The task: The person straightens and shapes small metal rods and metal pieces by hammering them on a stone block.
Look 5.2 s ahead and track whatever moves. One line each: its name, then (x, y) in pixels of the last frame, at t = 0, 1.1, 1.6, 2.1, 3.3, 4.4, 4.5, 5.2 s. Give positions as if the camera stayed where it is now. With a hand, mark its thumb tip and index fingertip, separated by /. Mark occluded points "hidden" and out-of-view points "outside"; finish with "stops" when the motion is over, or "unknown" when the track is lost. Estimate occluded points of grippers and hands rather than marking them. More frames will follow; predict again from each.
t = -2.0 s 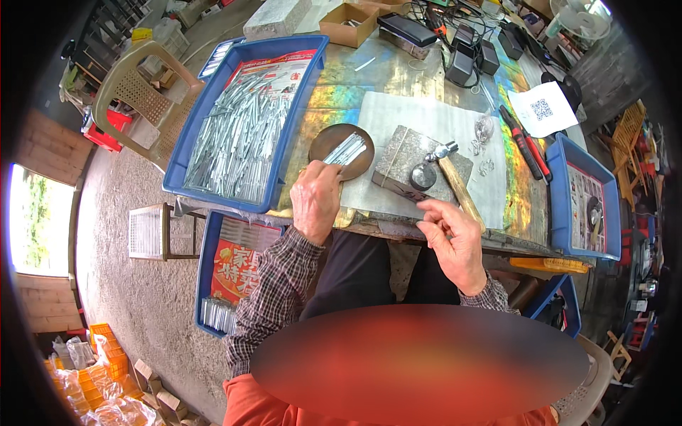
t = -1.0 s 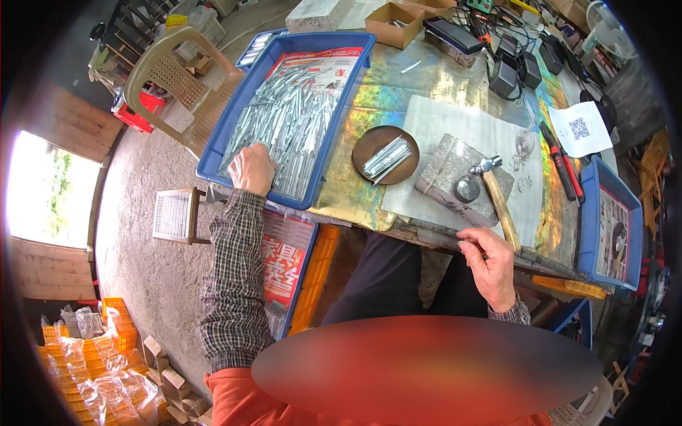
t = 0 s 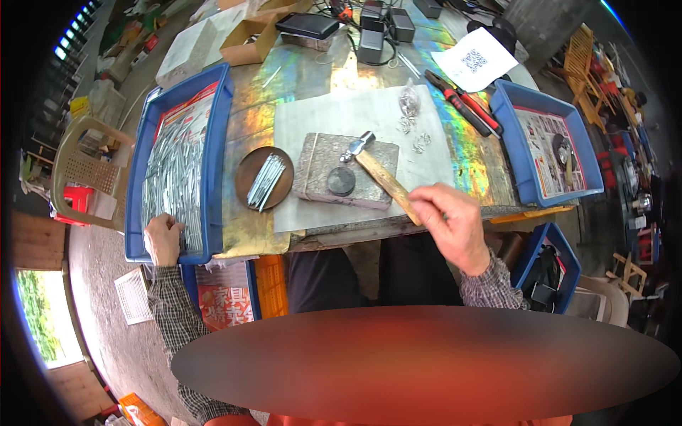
thin silver metal rod: hidden (296, 165) (300, 169) (316, 196) (316, 209) (309, 164) (309, 164) (330, 168)
left hand: (178, 227)/(170, 224) (307, 172)/(307, 164) (315, 177)/(313, 170) (330, 202)/(330, 187) (335, 218)/(335, 204) (322, 172)/(323, 162) (324, 172)/(324, 162) (334, 176)/(333, 164)
right hand: (415, 204)/(414, 196) (429, 164)/(428, 159) (431, 175)/(430, 169) (376, 222)/(370, 211) (363, 229)/(364, 222) (378, 216)/(383, 211) (378, 216)/(383, 211) (366, 189)/(367, 168)

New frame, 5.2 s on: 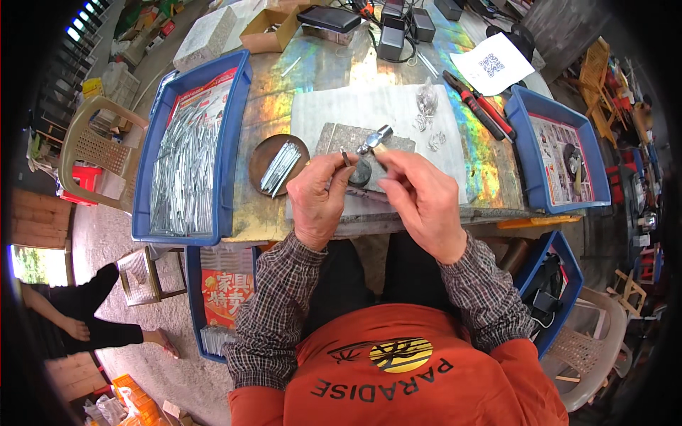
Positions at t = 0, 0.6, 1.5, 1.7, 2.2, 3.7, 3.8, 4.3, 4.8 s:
ball-peen hammer with wooden handle: (380, 148) (380, 148) (406, 159) (397, 175) (429, 167) (398, 171) stops
thin silver metal rod: (346, 160) (352, 175) (364, 179) (366, 178) (362, 179) (359, 220) (356, 212) (359, 220) (280, 171)
left hand: (350, 168)/(350, 156) (349, 173)/(355, 159) (349, 169)/(349, 160) (352, 170)/(351, 161) (348, 169)/(345, 163) (351, 213)/(352, 199) (354, 218)/(356, 199) (342, 232)/(345, 219) (264, 176)/(266, 171)
right hand: (382, 182)/(384, 161) (356, 186)/(357, 176) (428, 195)/(434, 174) (426, 206)/(434, 187) (445, 222)/(457, 193) (366, 238)/(357, 209) (358, 236)/(353, 214) (353, 221)/(355, 225) (370, 229)/(368, 219)

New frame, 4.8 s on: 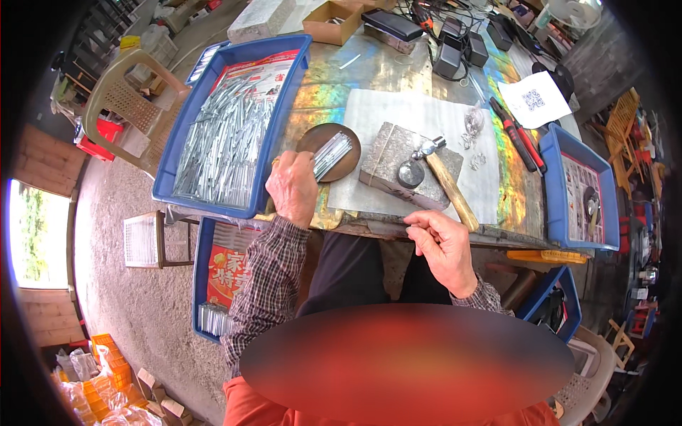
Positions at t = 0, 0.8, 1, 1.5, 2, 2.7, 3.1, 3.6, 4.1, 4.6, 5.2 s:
thin silver metal rod: hidden hidden hidden hidden (192, 160) (348, 161) (359, 167) (359, 167) (360, 156) (374, 175) (393, 190)
left hand: (308, 161)/(310, 157) (205, 169)/(208, 166) (193, 177)/(193, 175) (200, 169)/(198, 168) (190, 160)/(190, 150) (337, 161)/(338, 155) (342, 174)/(342, 170) (339, 179)/(342, 171) (362, 178)/(363, 172) (380, 188)/(382, 183) (401, 201)/(401, 194)
right hand: (409, 231)/(409, 221) (422, 230)/(417, 225) (419, 230)/(416, 224) (418, 233)/(415, 229) (464, 216)/(465, 211) (474, 174)/(472, 169) (472, 173)/(473, 173) (478, 184)/(481, 180) (481, 190)/(483, 187) (486, 196)/(487, 190) (426, 228)/(428, 215)

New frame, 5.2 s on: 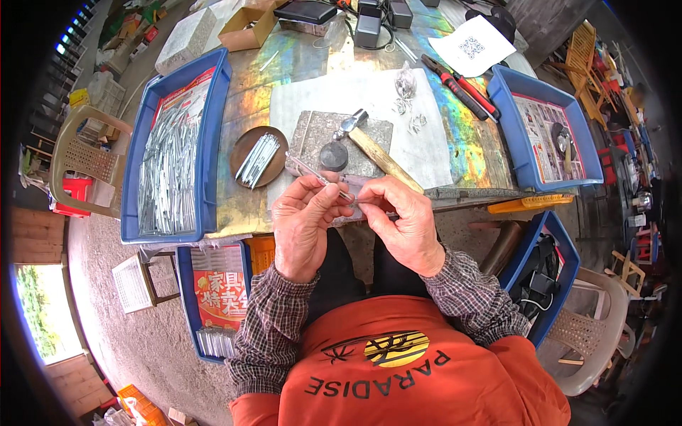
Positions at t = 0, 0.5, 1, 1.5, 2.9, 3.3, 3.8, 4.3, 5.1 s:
thin silver metal rod: (321, 178) (320, 180) (318, 185) (320, 187) (320, 187) (320, 190) (320, 189) (317, 189) (337, 192)
left hand: (331, 187)/(331, 180) (329, 190)/(328, 182) (334, 193)/(328, 188) (335, 199)/(332, 191) (333, 198)/(327, 193) (333, 198)/(329, 192) (335, 199)/(330, 193) (329, 195)/(322, 192) (350, 202)/(351, 202)

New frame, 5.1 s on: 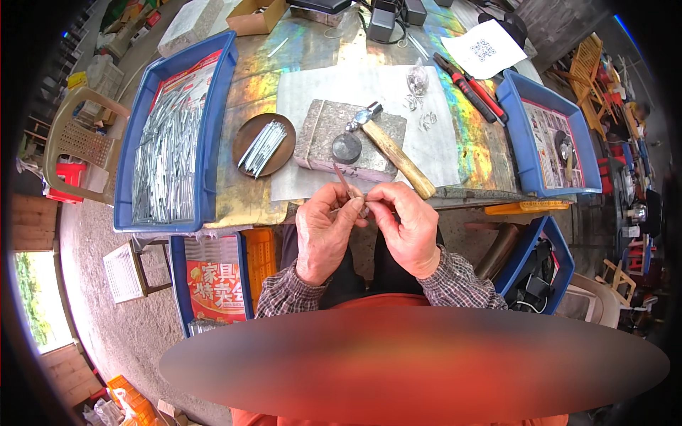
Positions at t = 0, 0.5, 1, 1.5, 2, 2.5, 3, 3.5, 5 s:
thin silver metal rod: (346, 186) (344, 192) (324, 184) (336, 171) (344, 175) (351, 173) (345, 173) (340, 169) (311, 135)
left hand: (359, 198)/(359, 197) (356, 203)/(356, 202) (328, 188)/(331, 184) (337, 175)/(338, 168) (342, 179)/(341, 170) (354, 178)/(355, 168) (352, 179)/(350, 172) (340, 178)/(338, 166) (330, 143)/(327, 141)
right hand: (372, 206)/(373, 191) (370, 206)/(370, 204) (367, 203)/(371, 199) (379, 189)/(382, 187) (384, 187)/(386, 186) (393, 184)/(391, 185) (385, 184)/(383, 186) (379, 185)/(387, 184) (399, 179)/(407, 175)

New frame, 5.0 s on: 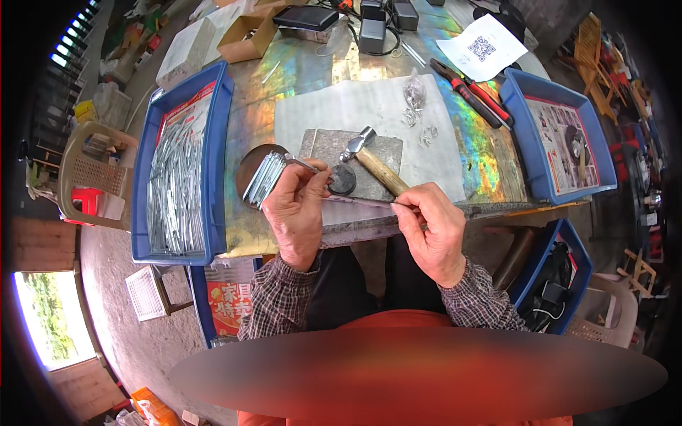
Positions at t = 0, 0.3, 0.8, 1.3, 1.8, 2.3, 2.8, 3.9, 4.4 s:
ball-peen hammer with wooden handle: (379, 168) (379, 168) (379, 168) (379, 168) (379, 168) (386, 171) (406, 183) (463, 199) (408, 175)
thin silver metal rod: (306, 166) (318, 167) (310, 198) (328, 186) (333, 185) (342, 190) (348, 188) (350, 188) (318, 176)
right hand: (397, 204)/(404, 200) (399, 204)/(404, 200) (319, 181)/(309, 155) (335, 213)/(324, 195) (346, 219)/(341, 196) (411, 197)/(412, 176) (421, 218)/(429, 200) (438, 244)/(449, 218) (427, 208)/(434, 189)

